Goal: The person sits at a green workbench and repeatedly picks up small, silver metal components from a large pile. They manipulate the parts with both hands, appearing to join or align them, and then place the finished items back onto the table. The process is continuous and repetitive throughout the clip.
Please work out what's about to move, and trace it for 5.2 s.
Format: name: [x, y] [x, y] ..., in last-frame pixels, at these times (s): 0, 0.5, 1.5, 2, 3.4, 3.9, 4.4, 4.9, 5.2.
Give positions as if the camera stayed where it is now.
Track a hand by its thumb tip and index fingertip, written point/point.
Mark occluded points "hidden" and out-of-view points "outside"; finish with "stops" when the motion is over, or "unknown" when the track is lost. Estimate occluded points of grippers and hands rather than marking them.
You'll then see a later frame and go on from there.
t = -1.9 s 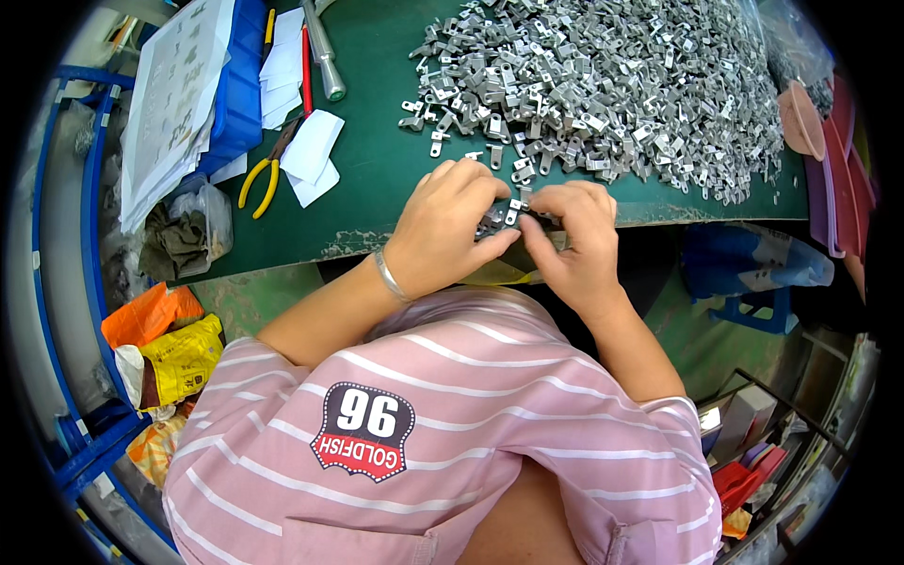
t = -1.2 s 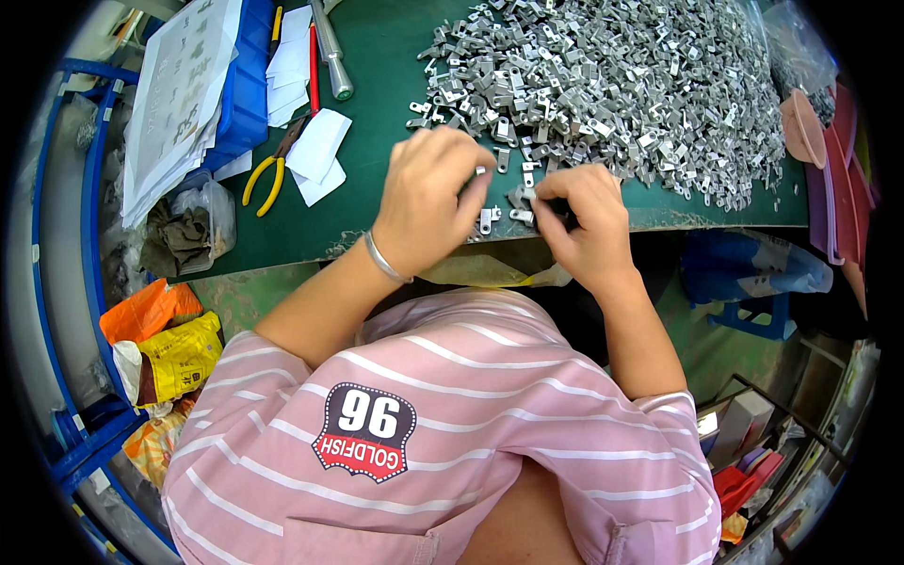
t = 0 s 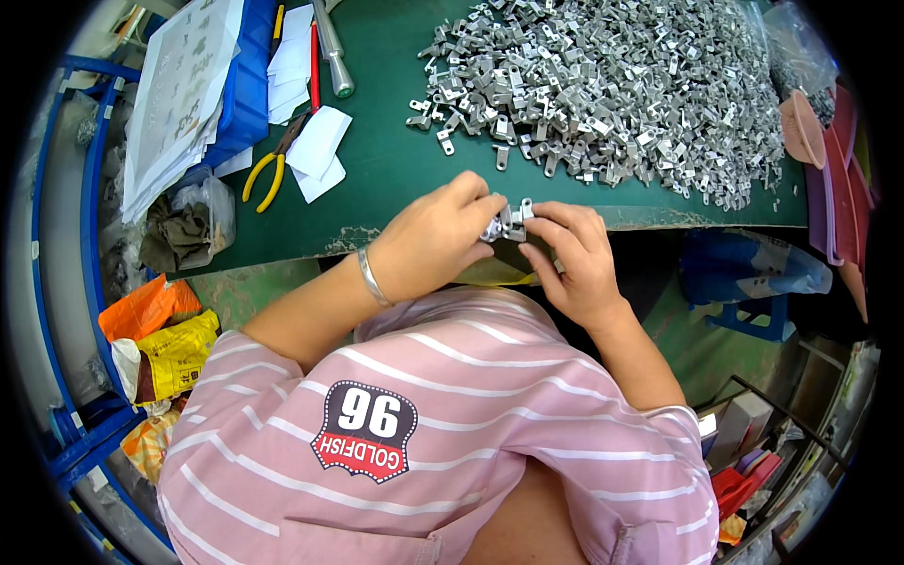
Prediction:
bunch of silver metal brackets: hidden hidden [473, 210] [481, 206] [533, 215] [494, 215] [504, 243] hidden hidden
translucent yellow plastic bag: [500, 270] [500, 270] [500, 270] [500, 270] [500, 270] [500, 270] [500, 270] [531, 264] [496, 263]
left hand: [480, 254]/[503, 202] [424, 130]/[443, 96] [473, 223]/[475, 198] [479, 220]/[479, 196] [507, 198]/[521, 189] [484, 240]/[486, 203] [485, 260]/[502, 241] [492, 281]/[510, 272] [474, 172]/[476, 146]
right hand: [525, 249]/[529, 224] [493, 195]/[484, 170] [536, 217]/[544, 198] [520, 216]/[518, 202] [562, 196]/[565, 188] [517, 236]/[516, 206] [525, 286]/[518, 278] [525, 304]/[520, 297] [527, 234]/[521, 216]

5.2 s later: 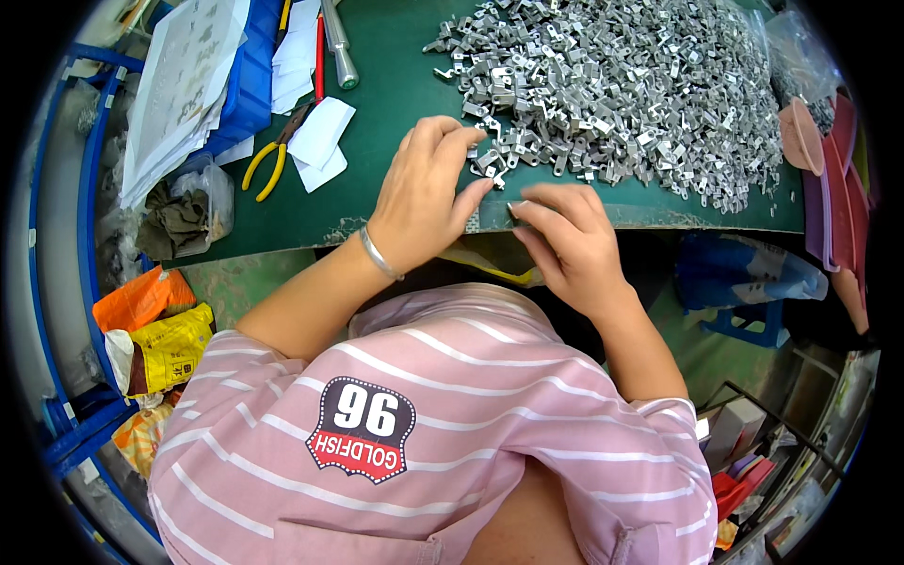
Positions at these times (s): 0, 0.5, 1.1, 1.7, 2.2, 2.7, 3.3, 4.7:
left hand: [476, 168]/[479, 141] [493, 212]/[498, 191] [495, 209]/[499, 193] [485, 218]/[488, 198] [492, 167]/[500, 147] [464, 181]/[468, 171] [456, 166]/[462, 156] [479, 180]/[481, 169]
right hand: [527, 232]/[521, 213] [520, 210]/[521, 194] [518, 212]/[516, 201] [531, 210]/[528, 199] [525, 205]/[528, 199] [526, 220]/[522, 213] [524, 181]/[524, 175] [531, 168]/[536, 164]

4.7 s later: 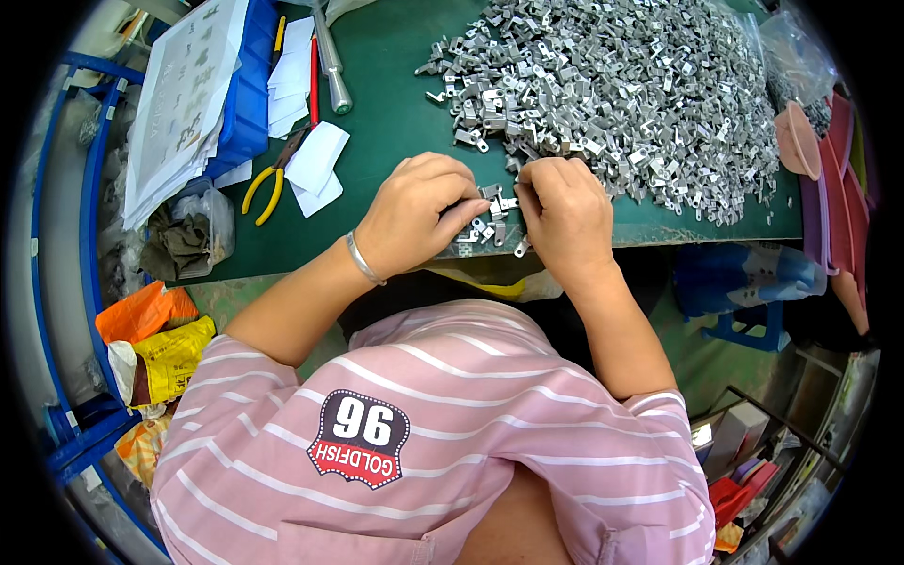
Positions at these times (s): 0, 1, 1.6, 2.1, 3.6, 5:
bunch of silver metal brackets: [493, 222] [493, 222] [454, 270] hidden hidden hidden
translucent yellow plastic bag: [494, 278] [494, 278] [440, 274] [495, 280] stops
left hand: [471, 202]/[473, 191] [453, 246]/[447, 237] [490, 320]/[506, 311] [484, 321]/[519, 317] [463, 237]/[455, 226] [458, 240]/[464, 236]
right hand: [522, 188]/[528, 184] [548, 217]/[537, 203] [474, 287]/[463, 272] [474, 109]/[483, 69] [506, 239]/[509, 229] [548, 221]/[559, 217]

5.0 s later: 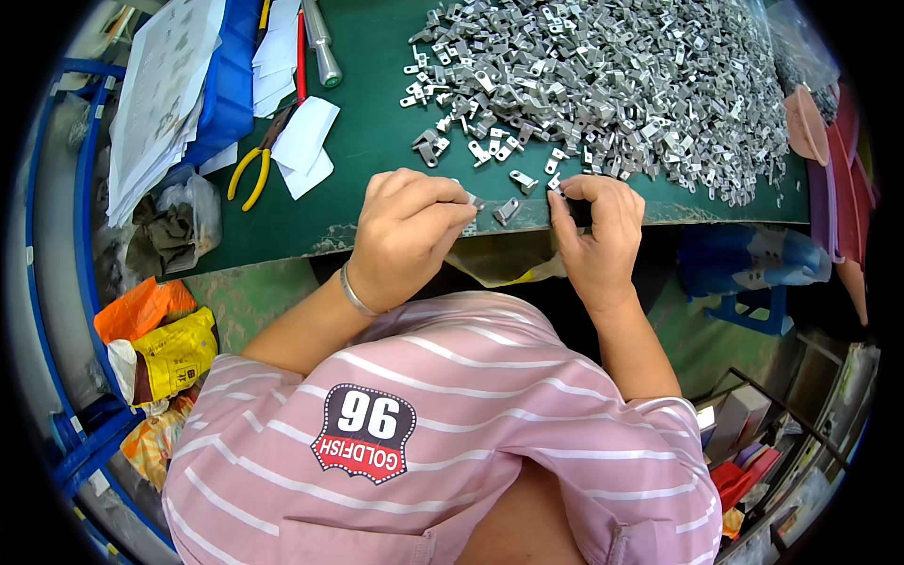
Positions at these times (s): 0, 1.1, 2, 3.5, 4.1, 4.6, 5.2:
translucent yellow plastic bag: [504, 260] [504, 260] [450, 255] [496, 262] stops
left hand: [460, 218]/[466, 214] [478, 223]/[478, 187] [491, 295]/[518, 288] [472, 189]/[471, 174] [481, 166]/[482, 153] [491, 189]/[493, 178] [464, 175]/[466, 168]
right hand: [556, 197]/[569, 192] [576, 208]/[572, 201] [432, 204]/[420, 176] [531, 188]/[528, 171] [520, 192]/[520, 177] [520, 169]/[519, 166] [559, 165]/[558, 157]

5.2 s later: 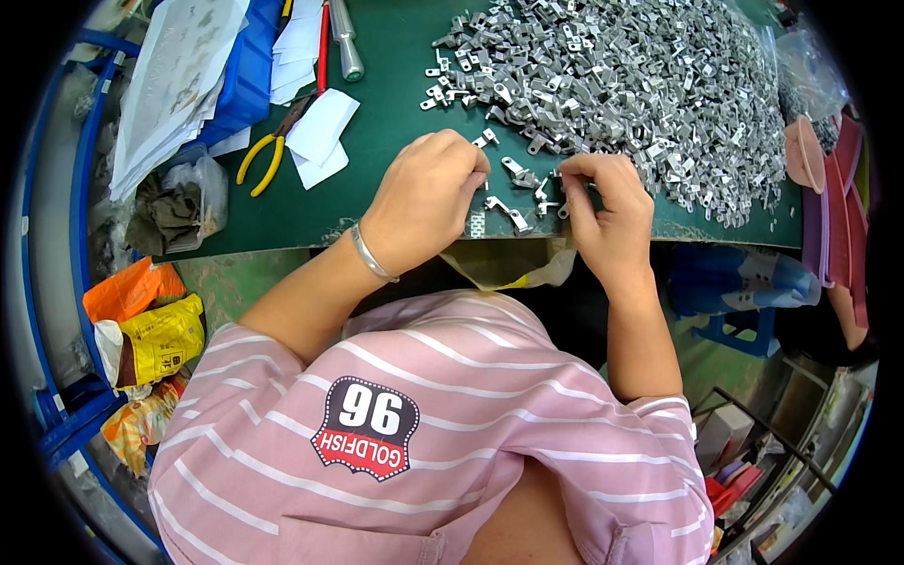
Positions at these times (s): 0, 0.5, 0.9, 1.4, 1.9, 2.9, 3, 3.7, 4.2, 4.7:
left hand: [475, 179]/[479, 173] [462, 163]/[467, 150] [486, 164]/[493, 151] [484, 176]/[490, 160] [486, 210]/[482, 175] [483, 306]/[510, 302] [483, 305]/[510, 301] [482, 261]/[485, 244] [476, 239]/[482, 212] [469, 215]/[469, 194]
right hand: [567, 178]/[568, 170] [548, 200]/[552, 191] [558, 190]/[561, 186] [555, 184]/[553, 172] [560, 212]/[561, 188] [425, 111]/[424, 70] [420, 106]/[421, 67] [569, 225]/[576, 216] [530, 251]/[533, 245] [533, 229]/[541, 212]

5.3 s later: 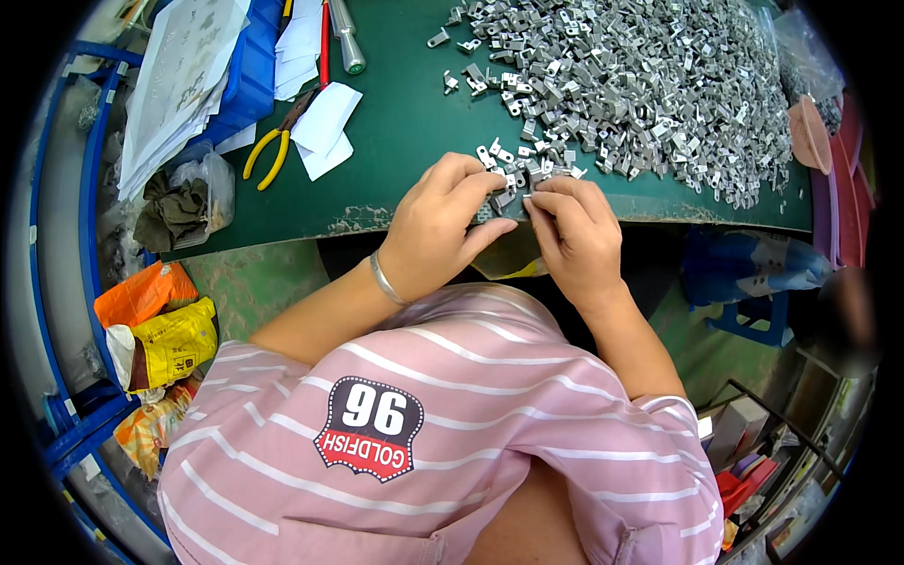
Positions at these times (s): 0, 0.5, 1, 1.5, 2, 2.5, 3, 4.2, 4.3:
bunch of silver metal brackets: [518, 172] [518, 172] [518, 172] [518, 172] [518, 172] [502, 190] [494, 210] hidden hidden
left hand: [491, 213]/[496, 193] [495, 227]/[497, 210] [492, 240]/[502, 219] [488, 192]/[496, 172] [481, 213]/[478, 182] [491, 200]/[493, 186] [489, 226]/[487, 207] [517, 258]/[537, 247] [525, 218]/[535, 195]
right hand: [531, 206]/[536, 191] [532, 219]/[534, 202] [532, 215]/[534, 199] [528, 226]/[533, 212] [526, 214]/[525, 205] [525, 179]/[528, 175] [509, 227]/[509, 196] [568, 173]/[574, 152] [567, 173]/[570, 153]

